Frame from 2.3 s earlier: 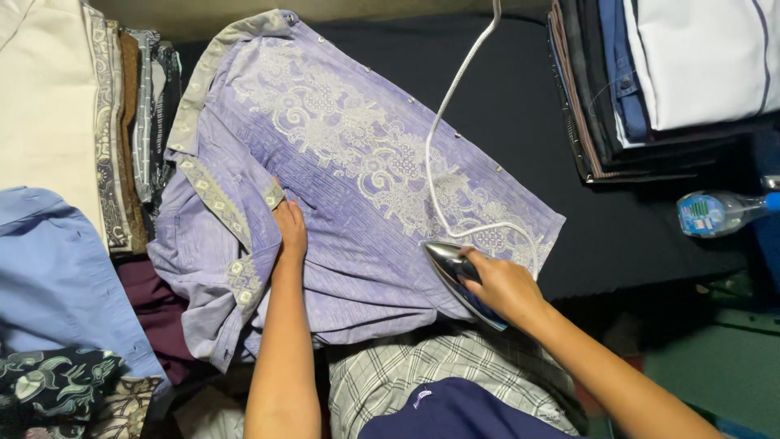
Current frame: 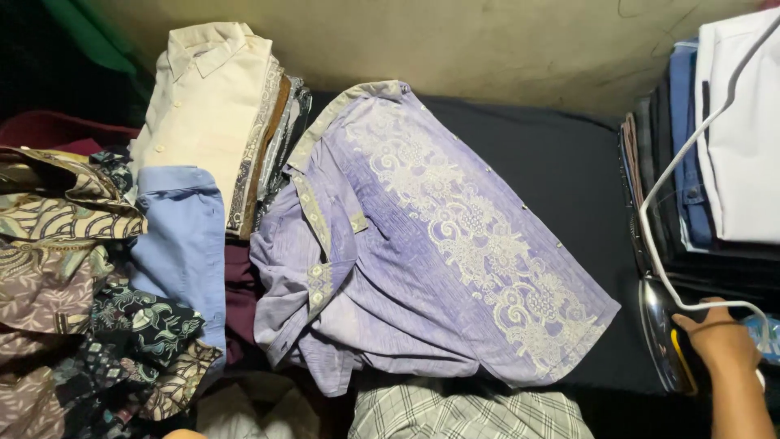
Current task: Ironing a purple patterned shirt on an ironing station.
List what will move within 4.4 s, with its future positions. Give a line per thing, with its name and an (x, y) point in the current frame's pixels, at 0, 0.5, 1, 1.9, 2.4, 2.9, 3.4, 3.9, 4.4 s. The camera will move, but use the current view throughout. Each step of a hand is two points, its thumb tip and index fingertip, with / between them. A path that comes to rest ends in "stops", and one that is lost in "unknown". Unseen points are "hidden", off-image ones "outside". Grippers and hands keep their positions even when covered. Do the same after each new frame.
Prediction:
purple patterned shirt: (420, 244) (420, 244) (430, 251) (476, 271) (410, 181) (458, 32) (429, 138) (459, 193) (459, 193)
corded clothes iron: (676, 335) (666, 326) (698, 320) (698, 320) (698, 320) (698, 320) (698, 320) (698, 320) (683, 309)
right hand: (681, 318)/(710, 313) (682, 318)/(726, 310) (622, 352)/(637, 359) (466, 207)/(453, 211) (488, 94)/(479, 100) outside (569, 209)/(558, 202) (599, 279)/(589, 260) (693, 305)/(720, 296)

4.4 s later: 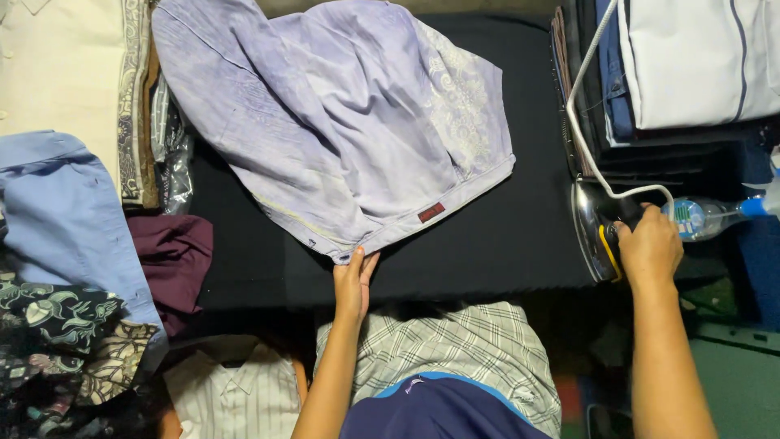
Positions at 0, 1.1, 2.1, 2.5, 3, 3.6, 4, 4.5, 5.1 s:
corded clothes iron: (609, 232) (443, 217) (471, 194) (428, 223) (388, 254) (481, 192) (421, 232) (381, 252) (396, 245)
left hand: (359, 252)/(362, 238) (333, 273)/(333, 274) (327, 279)/(323, 281) (326, 280)/(323, 281) (325, 283)/(321, 284) (327, 285)/(324, 287) (324, 285)/(322, 286) (320, 285)/(318, 287) (316, 286)/(317, 286)
right hand: (622, 223)/(646, 211) (428, 234)/(437, 211) (459, 200)/(467, 181) (419, 240)/(416, 217) (386, 276)/(373, 248) (467, 201)/(477, 181) (411, 253)/(407, 228) (380, 278)/(368, 251) (390, 266)/(386, 240)

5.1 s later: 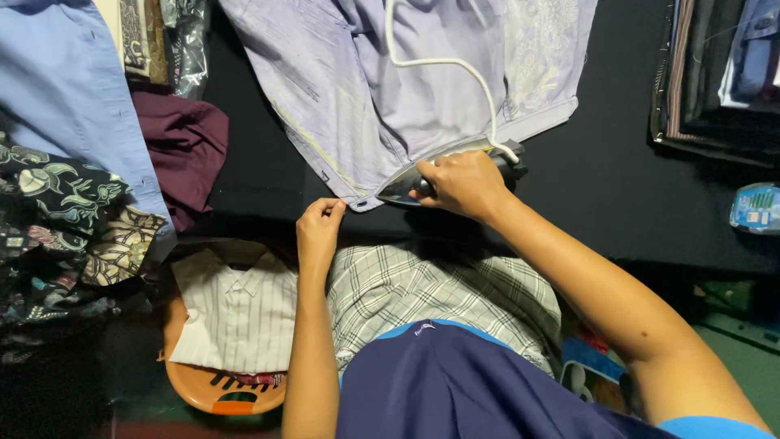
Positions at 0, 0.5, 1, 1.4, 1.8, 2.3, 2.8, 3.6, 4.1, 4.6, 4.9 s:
corded clothes iron: (448, 177) (412, 184) (495, 160) (431, 194) (503, 164) (578, 134) (480, 180) (554, 148) (542, 158) (429, 195) (459, 186)
left hand: (340, 207)/(341, 207) (302, 205)/(310, 208) (324, 191)/(325, 180) (332, 189)/(346, 173) (331, 192)/(348, 174) (330, 193)/(350, 176) (331, 192)/(350, 175) (327, 193)/(348, 176) stops
right hand: (425, 200)/(427, 171) (399, 217)/(392, 188) (476, 178)/(489, 153) (410, 225)/(401, 195) (464, 188)/(465, 157) (541, 141)/(557, 119) (438, 209)/(438, 179) (512, 154)/(531, 134) (502, 169)/(520, 151) (397, 223)/(396, 193) (421, 211)/(424, 183)

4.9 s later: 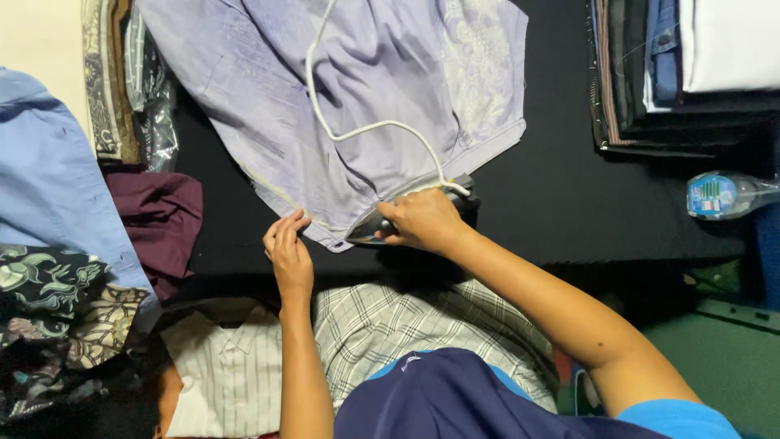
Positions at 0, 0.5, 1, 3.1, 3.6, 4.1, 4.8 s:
purple patterned shirt: (353, 104) (353, 104) (363, 83) (83, 143) (424, 52) (400, 68) (375, 111)
corded clothes iron: (409, 217) (541, 184) (606, 167) (639, 141) stops
left hand: (300, 240)/(314, 221) (305, 244)/(316, 225) (418, 228)/(429, 207) unknown
right hand: (393, 240)/(391, 213) (515, 166)/(539, 160) (588, 135)/(619, 135) (450, 330)/(435, 319) (720, 37)/(693, 25) (513, 98)/(541, 44) (479, 50)/outside

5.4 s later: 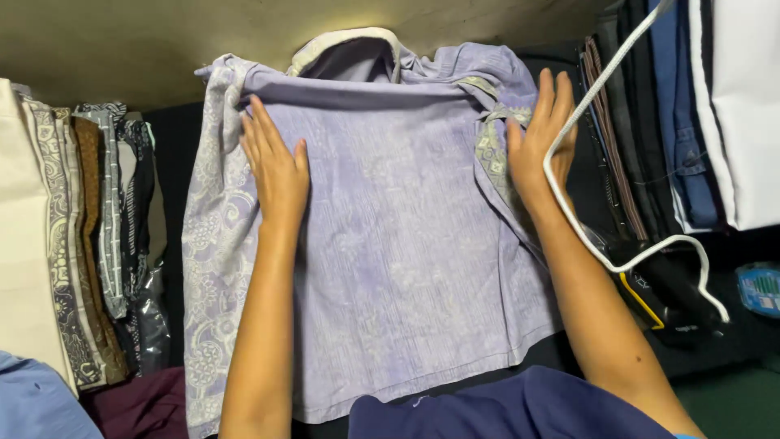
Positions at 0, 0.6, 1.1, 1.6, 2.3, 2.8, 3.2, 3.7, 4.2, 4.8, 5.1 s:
purple patterned shirt: (372, 226) (376, 221) (400, 231) (411, 234) (402, 237) stops
corded clothes iron: (658, 287) (658, 287) (658, 287) (658, 287) (663, 260) (730, 294) (454, 339) (545, 217) (466, 300) (423, 193) (408, 178)
left hand: (301, 145)/(256, 106) (348, 384)/(339, 376) (345, 398)/(336, 380) (314, 414)/(317, 402) (381, 271)/(365, 238) (341, 297)/(308, 273) (310, 302)/(279, 281) (307, 304)/(276, 286) (301, 308)/(274, 288) (289, 323)/(271, 308) (281, 328)/(278, 332)
right hand: (512, 121)/(547, 75) (575, 309)/(571, 286) (641, 337)/(642, 310) (633, 324)/(638, 322) (654, 254)/(670, 236) (735, 298)/(771, 276) (440, 346)/(440, 325) (540, 190)/(570, 174) (449, 299)/(452, 273) (401, 196)/(402, 169) (383, 178)/(388, 151)

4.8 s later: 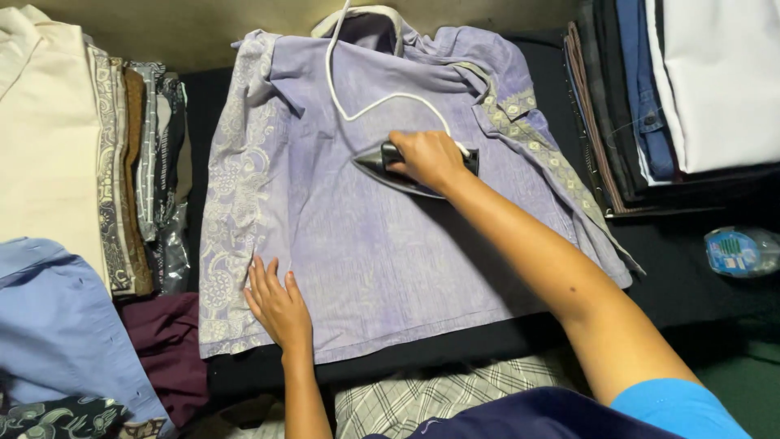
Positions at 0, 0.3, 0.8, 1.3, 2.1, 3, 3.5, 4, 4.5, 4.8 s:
corded clothes iron: (414, 165) (402, 153) (398, 310) (368, 228) (371, 298) (602, 273) (502, 306) (396, 339) (542, 226) (536, 230)
left hand: (292, 275)/(277, 261) (284, 278)/(282, 282) (262, 278)/(261, 282) (253, 298)/(251, 296) (302, 352)/(296, 361) (307, 356)/(302, 363) (306, 358)/(301, 365) (304, 360)/(297, 367) (302, 359)/(296, 367) (282, 364)/(282, 362)
right hand: (396, 168)/(397, 144) (380, 153)/(386, 130) (388, 314)/(376, 313) (353, 228)/(349, 205) (363, 296)/(344, 281) (598, 248)/(629, 243) (492, 293)/(504, 271) (381, 339)/(364, 324) (535, 201)/(560, 192) (524, 208)/(546, 195)

